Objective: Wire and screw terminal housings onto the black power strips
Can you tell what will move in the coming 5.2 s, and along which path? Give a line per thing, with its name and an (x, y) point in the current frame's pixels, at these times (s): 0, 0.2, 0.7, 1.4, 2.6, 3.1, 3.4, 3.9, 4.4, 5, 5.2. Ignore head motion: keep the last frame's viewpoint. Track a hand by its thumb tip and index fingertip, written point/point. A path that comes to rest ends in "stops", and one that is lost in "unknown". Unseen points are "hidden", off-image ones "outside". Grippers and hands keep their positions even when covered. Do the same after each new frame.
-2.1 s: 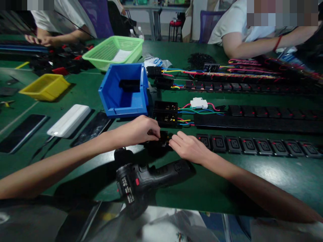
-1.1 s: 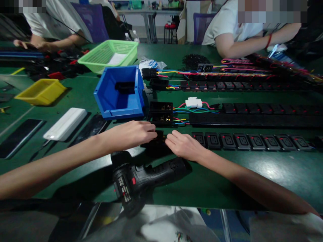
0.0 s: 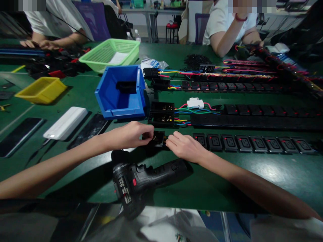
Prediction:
left hand: (150, 139)/(151, 140) (151, 138)/(152, 138) (158, 140)/(158, 141) (152, 138)/(152, 139) (154, 140)/(158, 138) (155, 140)/(159, 140) (153, 139)/(156, 140) (153, 140)/(152, 143) (152, 136)/(155, 140) (153, 137)/(160, 141) (155, 136)/(161, 139)

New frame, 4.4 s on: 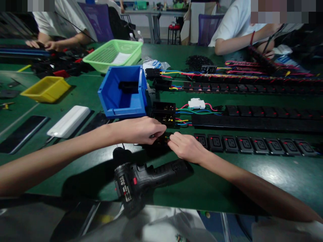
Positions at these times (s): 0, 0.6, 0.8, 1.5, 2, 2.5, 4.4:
black cordless drill: (141, 178) (141, 178) (141, 178) (141, 178) (141, 178) (141, 178) (220, 197)
black terminal housing: (157, 141) (158, 141) (158, 141) (159, 141) (155, 139) (154, 140) (151, 140)
left hand: (153, 136)/(157, 139) (155, 136)/(161, 141) (157, 135)/(162, 139) (158, 142)/(162, 141) (152, 148)/(157, 142) (152, 149)/(156, 142) (150, 150)/(154, 140)
right hand: (172, 143)/(175, 148) (172, 144)/(172, 146) (172, 144)/(171, 145) (172, 144)/(174, 147) (171, 143)/(173, 146) (168, 146)/(171, 145) (199, 216)/(218, 241)

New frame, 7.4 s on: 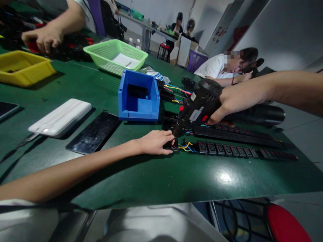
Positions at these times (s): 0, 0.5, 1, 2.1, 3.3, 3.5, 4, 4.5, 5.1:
black cordless drill: (200, 106) (218, 131) (247, 173) (170, 178) (172, 173) stops
left hand: (172, 152)/(172, 145) (173, 153)/(172, 145) (171, 154)/(176, 138) (173, 152)/(176, 138) (173, 150)/(175, 137) (173, 150)/(175, 137) (174, 150)/(181, 140) (174, 150)/(179, 135) (180, 151)/(178, 139)

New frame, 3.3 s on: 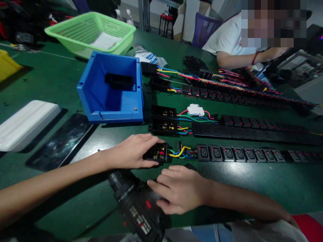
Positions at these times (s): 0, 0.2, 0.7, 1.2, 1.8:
left hand: (158, 163)/(163, 144) (158, 164)/(163, 144) (158, 164)/(170, 149) (159, 164)/(168, 141) (167, 164)/(167, 146)
right hand: (157, 206)/(148, 184) (157, 210)/(149, 185) (156, 208)/(149, 183) (157, 202)/(153, 188) (177, 155)/(175, 153)

